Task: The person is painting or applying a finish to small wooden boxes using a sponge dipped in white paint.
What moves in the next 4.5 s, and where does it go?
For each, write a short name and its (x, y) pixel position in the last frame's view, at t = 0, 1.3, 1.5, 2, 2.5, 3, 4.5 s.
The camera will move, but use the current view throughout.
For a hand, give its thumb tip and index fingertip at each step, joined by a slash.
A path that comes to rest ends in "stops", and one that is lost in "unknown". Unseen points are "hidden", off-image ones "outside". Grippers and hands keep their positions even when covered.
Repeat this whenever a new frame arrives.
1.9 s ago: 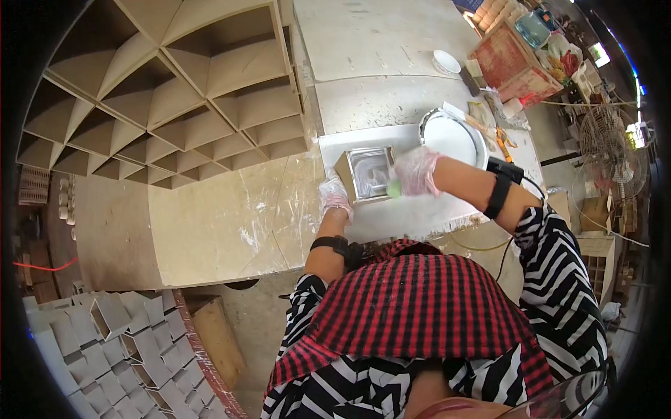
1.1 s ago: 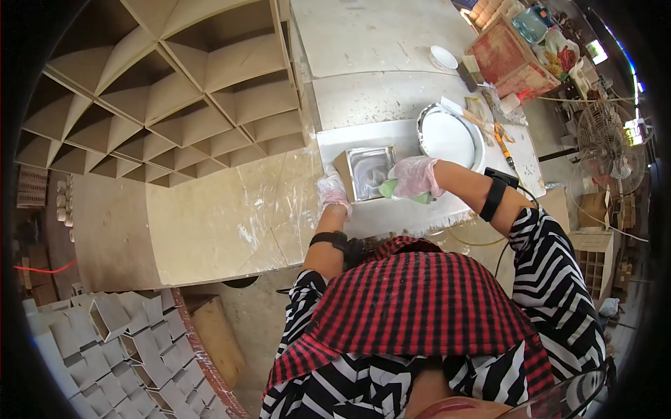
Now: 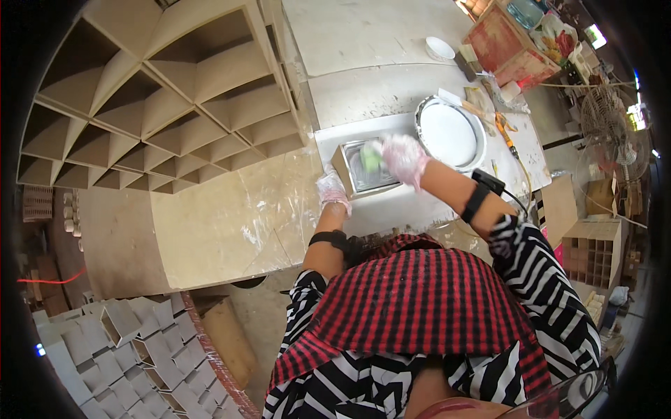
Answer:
green sponge cloth: (371, 157) (383, 181) (373, 155) (419, 155) (417, 151) (359, 134) (361, 203)
left hand: (329, 159)/(336, 172) (327, 159)/(338, 175) (329, 161)/(334, 173) (318, 160)/(336, 161) (372, 163)/(357, 165) (365, 200)/(345, 171) (365, 202)/(333, 154)
right hand: (380, 166)/(373, 149) (394, 183)/(393, 172) (378, 170)/(380, 157) (411, 151)/(409, 148) (411, 146)/(412, 139) (359, 138)/(362, 128) (373, 202)/(369, 194)

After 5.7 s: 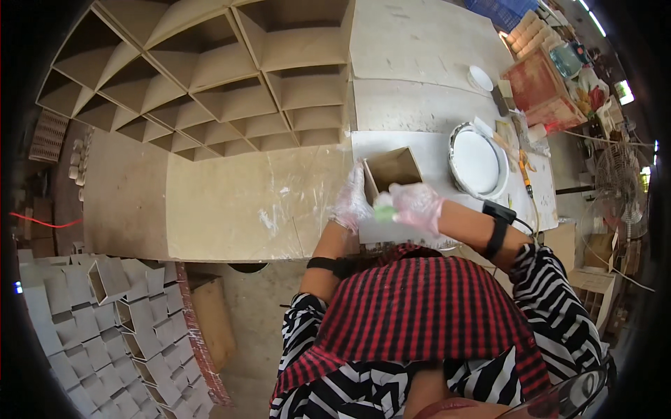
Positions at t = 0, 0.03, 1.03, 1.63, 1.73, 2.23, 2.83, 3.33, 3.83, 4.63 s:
small wooden box: (391, 175) (391, 174) (389, 181) (386, 179) (384, 178) (390, 174) (378, 179) (377, 179) (390, 177) (399, 173)
green sponge cloth: (385, 213) (388, 217) (391, 146) (428, 201) (441, 193) (458, 180) (473, 162) (482, 166) (442, 183) (394, 197)
left hand: (390, 208)/(361, 162) (389, 208)/(357, 161) (388, 213)/(356, 160) (385, 216)/(352, 161) (376, 217)/(345, 159) (397, 193)/(393, 184) (374, 209)/(371, 200) (375, 206)/(372, 200) (387, 204)/(386, 197) (396, 203)/(396, 192)
right hand: (383, 210)/(376, 199) (385, 215)/(377, 203) (405, 152)/(408, 145) (428, 206)/(425, 193) (441, 201)/(437, 187) (459, 177)/(451, 173) (474, 170)/(477, 161) (480, 167)/(477, 162) (442, 194)/(438, 176) (394, 195)/(387, 181)

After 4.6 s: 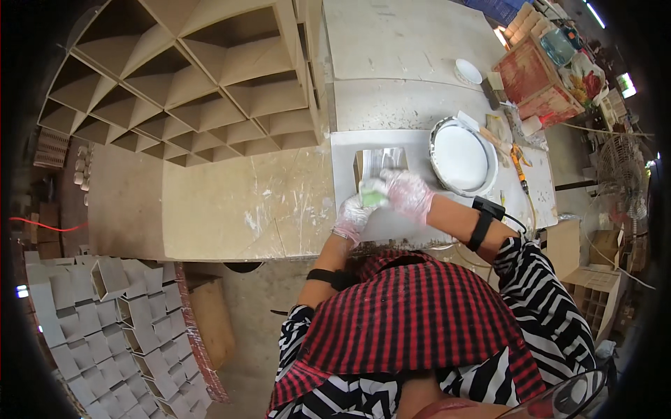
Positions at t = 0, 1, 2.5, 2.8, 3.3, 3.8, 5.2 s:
green sponge cloth: (372, 196) (368, 210) (374, 148) (365, 206) (409, 116) (427, 144) (355, 201)
left hand: (377, 202)/(377, 191) (377, 205)/(378, 197) (369, 210)/(370, 201) (368, 203)/(370, 196) (342, 176)/(350, 172) (381, 184)/(382, 173) (366, 206)/(368, 197)
right hand: (372, 194)/(365, 180) (375, 210)/(359, 196) (377, 154)/(373, 146) (376, 211)/(364, 199) (405, 120)/(408, 109) (423, 145)/(425, 135) (354, 185)/(346, 176)

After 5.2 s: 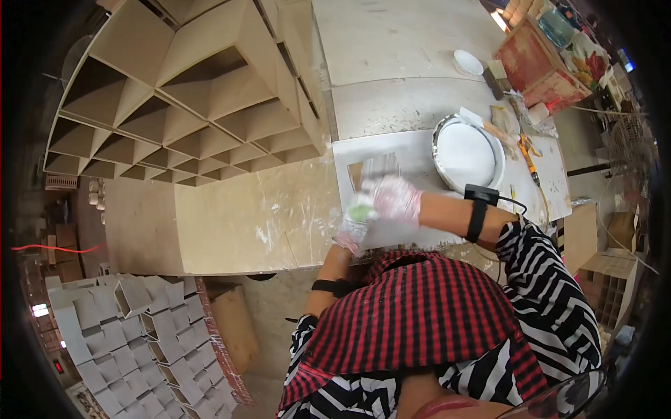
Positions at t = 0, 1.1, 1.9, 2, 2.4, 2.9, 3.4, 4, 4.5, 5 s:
small wooden box: (373, 178) (377, 188) (377, 186) (378, 185) (380, 184) (374, 166) (361, 157) (359, 158) (366, 160) (372, 151)
green sponge cloth: (360, 211) (380, 153) (361, 114) (388, 118) (412, 155) (415, 141) (420, 117) (385, 149) (359, 149) (354, 191)
left hand: (373, 213)/(375, 203) (365, 208)/(370, 197) (370, 215)/(373, 206) (353, 203)/(364, 196) (369, 184)/(377, 176) (332, 138)/(366, 126) (335, 145)/(356, 130) (326, 140)/(354, 126) (345, 148)/(370, 135) (348, 170)/(368, 150)
right hand: (357, 195)/(349, 186) (371, 166)/(364, 156) (363, 130)/(362, 114) (383, 122)/(387, 110) (410, 144)/(405, 142) (414, 150)/(418, 118) (414, 114)/(410, 90) (390, 168)/(382, 141) (368, 167)/(343, 155) (371, 193)/(348, 171)

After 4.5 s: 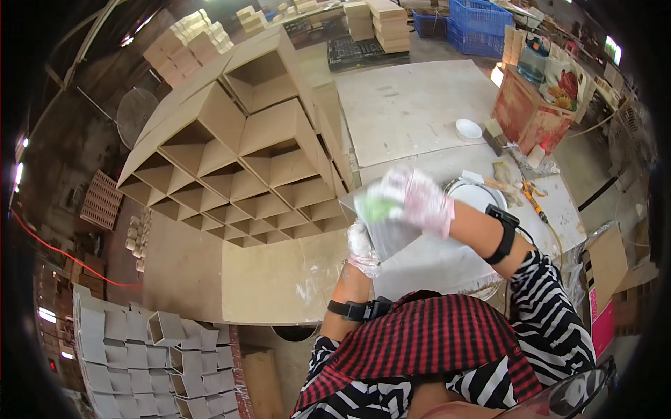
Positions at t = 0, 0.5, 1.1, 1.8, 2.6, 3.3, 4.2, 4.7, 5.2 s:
small wooden box: (383, 218) (386, 211) (403, 228) (400, 236) (403, 234) (376, 224) (392, 231) (395, 233) (386, 233)
green sponge cloth: (374, 206) (374, 239) (381, 163) (405, 211) (387, 203) (406, 211) (396, 195) (379, 212) (389, 248)
left hand: (367, 210)/(385, 200) (370, 226)/(384, 210) (379, 229)/(392, 219) (379, 221)/(395, 214) (382, 218)/(398, 214) (371, 216)/(379, 203) (376, 221)/(390, 211) (372, 229)/(383, 218) (371, 224)/(392, 217)
right hand: (382, 220)/(363, 210) (387, 240)/(369, 224) (382, 180)/(375, 164) (408, 220)/(398, 202) (392, 219)/(383, 195) (403, 244)/(392, 225) (399, 208)/(393, 187) (383, 222)/(369, 207) (401, 252)/(383, 244)

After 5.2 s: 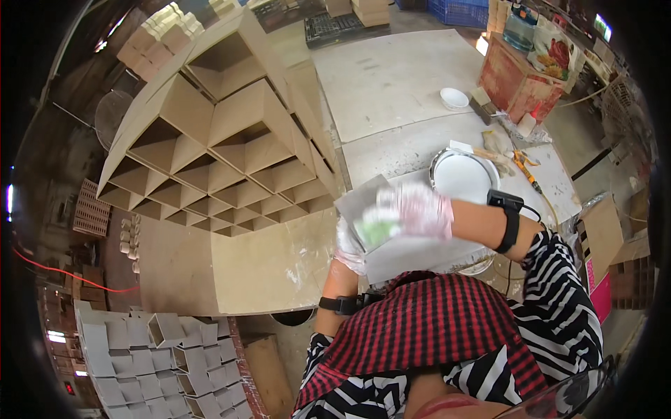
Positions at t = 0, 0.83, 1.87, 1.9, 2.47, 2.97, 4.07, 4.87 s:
small wooden box: (372, 212) (366, 215) (381, 218) (384, 218) (385, 219) (364, 206) (369, 211) (357, 205)
green sponge cloth: (375, 227) (379, 192) (372, 217) (370, 200) (366, 149) (404, 169) (360, 229) (386, 210)
left hand: (355, 204)/(377, 194) (369, 202)/(374, 184) (358, 205)/(378, 198) (357, 205)/(378, 199) (361, 211)/(375, 203) (360, 201)/(367, 184) (364, 204)/(374, 194) (350, 199)/(357, 185)
right hand: (389, 231)/(368, 224) (384, 205)/(370, 182) (384, 223)/(364, 206) (379, 215)/(362, 196) (363, 164)/(360, 150) (403, 163)/(395, 158) (377, 229)/(360, 217) (391, 212)/(380, 197)

